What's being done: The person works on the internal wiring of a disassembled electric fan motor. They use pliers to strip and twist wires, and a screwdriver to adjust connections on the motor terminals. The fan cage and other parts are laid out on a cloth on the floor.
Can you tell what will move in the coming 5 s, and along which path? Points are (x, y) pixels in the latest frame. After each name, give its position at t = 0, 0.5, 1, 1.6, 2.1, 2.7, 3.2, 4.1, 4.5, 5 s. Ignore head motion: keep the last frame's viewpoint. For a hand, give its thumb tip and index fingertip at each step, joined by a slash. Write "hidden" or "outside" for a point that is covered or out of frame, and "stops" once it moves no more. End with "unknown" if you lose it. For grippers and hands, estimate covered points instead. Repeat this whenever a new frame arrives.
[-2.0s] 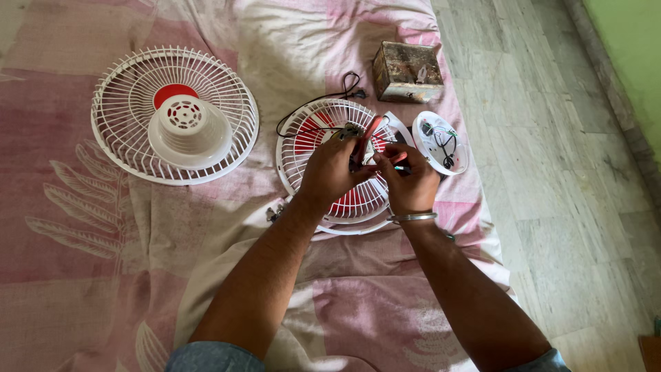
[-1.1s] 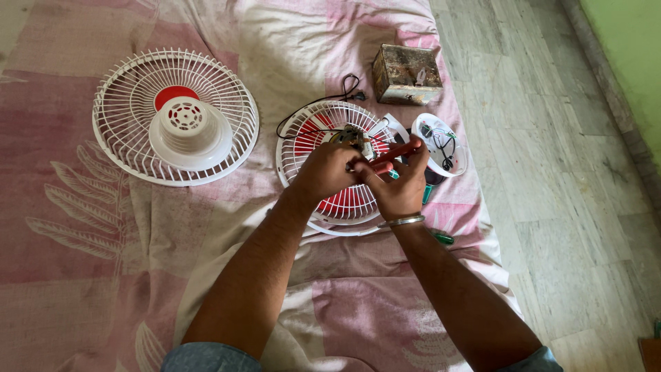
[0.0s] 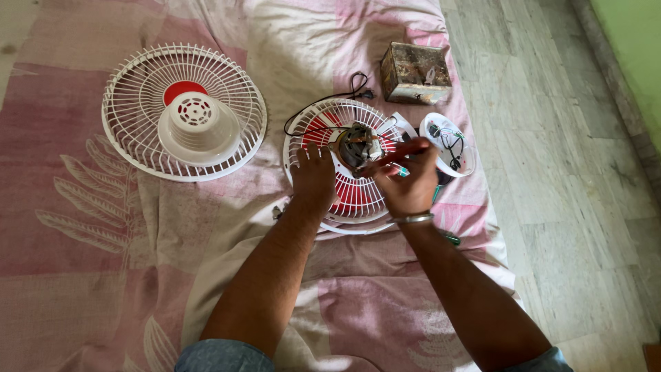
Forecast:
red-handled pliers: (390, 159) (400, 166) (407, 158) (430, 182) (418, 215) (381, 235) (385, 240) stops
right hand: (372, 163)/(412, 147) (409, 154)/(439, 152) (410, 148)/(440, 137) (467, 171)/(455, 176) (451, 202)/(446, 198) (376, 251)/(401, 215) (385, 254)/(412, 212) (401, 244)/(407, 210) (421, 237)/(414, 213) (394, 231)/(392, 212)

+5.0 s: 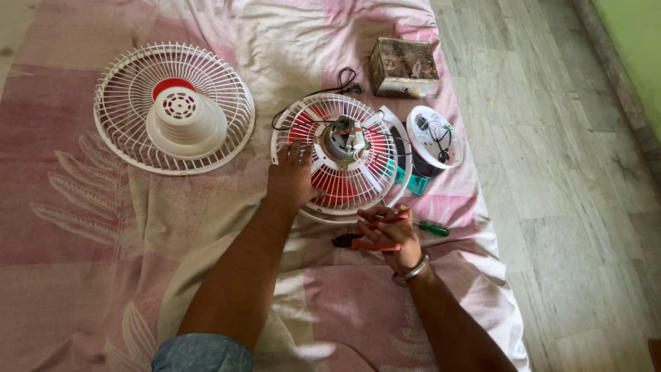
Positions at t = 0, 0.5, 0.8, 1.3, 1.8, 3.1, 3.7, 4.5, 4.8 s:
red-handled pliers: (370, 237) (377, 241) (380, 241) (380, 241) (371, 232) (386, 207) (381, 205) (382, 198) (384, 198)
white fan body with red blades and exposed motor: (343, 152) (343, 151) (344, 152) (343, 152) (340, 135) stops
left hand: (323, 197)/(306, 145) (324, 197)/(308, 144) (324, 196)/(308, 144) (323, 196)/(306, 144) (409, 214)/(392, 196) (379, 240)/(382, 227) (365, 219)/(367, 211) (365, 210)/(372, 198) (366, 214)/(373, 201)
right hand: (381, 225)/(380, 206) (390, 223)/(401, 206) (412, 206)/(407, 205) (402, 208)/(399, 211) (413, 199)/(403, 203) (407, 185)/(401, 191) (398, 191)/(380, 190) (376, 209)/(389, 183) (371, 211)/(394, 174)

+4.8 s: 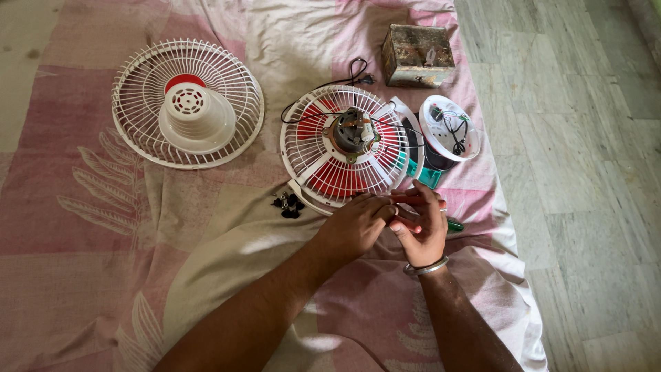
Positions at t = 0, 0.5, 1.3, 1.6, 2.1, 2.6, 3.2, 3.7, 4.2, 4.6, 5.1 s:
red-handled pliers: (403, 209) (411, 203) (422, 197) stops
left hand: (383, 225)/(391, 211) (387, 233)/(391, 197) (365, 245)/(354, 214) (359, 239)/(352, 212) (350, 236)/(348, 214) (343, 229)/(343, 213) (333, 215)/(330, 218) (332, 217)/(330, 217) (340, 220)/(342, 201) (333, 223)/(342, 190) (329, 209)/(323, 209)
right hand: (388, 223)/(415, 182) (405, 219)/(431, 181) (461, 206)/(444, 179) (460, 208)/(449, 179) (459, 208)/(451, 176) (460, 208)/(453, 179) stops

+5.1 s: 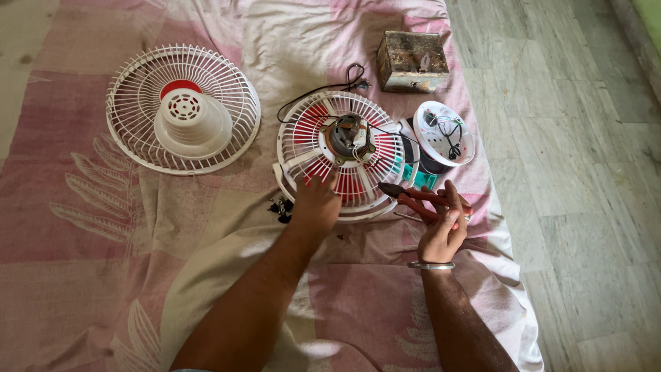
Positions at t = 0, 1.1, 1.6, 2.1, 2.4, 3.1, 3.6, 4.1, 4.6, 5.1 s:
red-handled pliers: (418, 199) (418, 198) (419, 197) (418, 196) (420, 175) (398, 193) (407, 187) stops
left hand: (327, 212)/(322, 212) (344, 226)/(345, 222) (329, 214)/(330, 215) (331, 214)/(331, 216) (333, 226)/(335, 223) (339, 227)/(339, 227) stops
right hand: (457, 211)/(449, 182) (455, 210)/(448, 182) (456, 210)/(450, 183) (457, 210)/(451, 180) (446, 188)/(446, 156) (444, 191)/(421, 164) (450, 197)/(436, 164) (451, 197)/(440, 165) stops

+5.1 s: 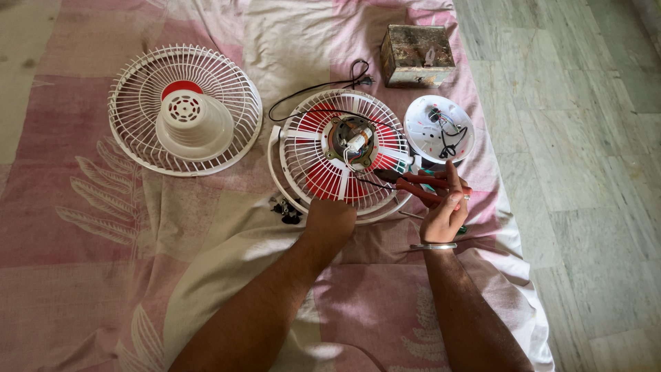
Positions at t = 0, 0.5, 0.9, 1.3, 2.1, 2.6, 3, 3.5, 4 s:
red-handled pliers: (414, 183) (413, 183) (403, 185) (394, 187) (394, 175) (388, 145) (389, 144) (389, 143) (384, 141)
left hand: (343, 224)/(342, 227) (360, 221)/(350, 216) (386, 226)/(391, 181) (387, 217)/(390, 194) (385, 215)/(382, 174) (367, 215)/(352, 197) (349, 216)/(327, 171) stops
right hand: (459, 195)/(449, 160) (453, 196)/(451, 160) (394, 218)/(442, 167) (378, 228)/(439, 167) (388, 203)/(440, 145) (376, 135)/(419, 99) (368, 131)/(397, 103) (369, 137)/(396, 104) (361, 150)/(378, 107)

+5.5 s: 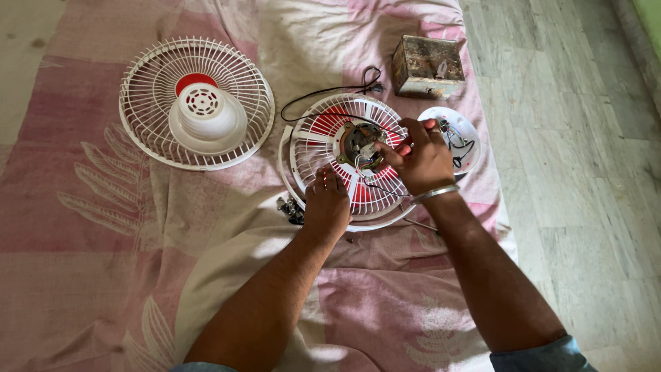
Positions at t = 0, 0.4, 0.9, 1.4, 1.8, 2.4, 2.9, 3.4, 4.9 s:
right hand: (375, 148)/(400, 123) (388, 160)/(407, 119) (383, 163)/(389, 124) (391, 146)/(426, 126) (381, 165)/(391, 127) (373, 157)/(400, 130) (388, 168)/(406, 110) (378, 163)/(390, 121) (392, 146)/(429, 120)

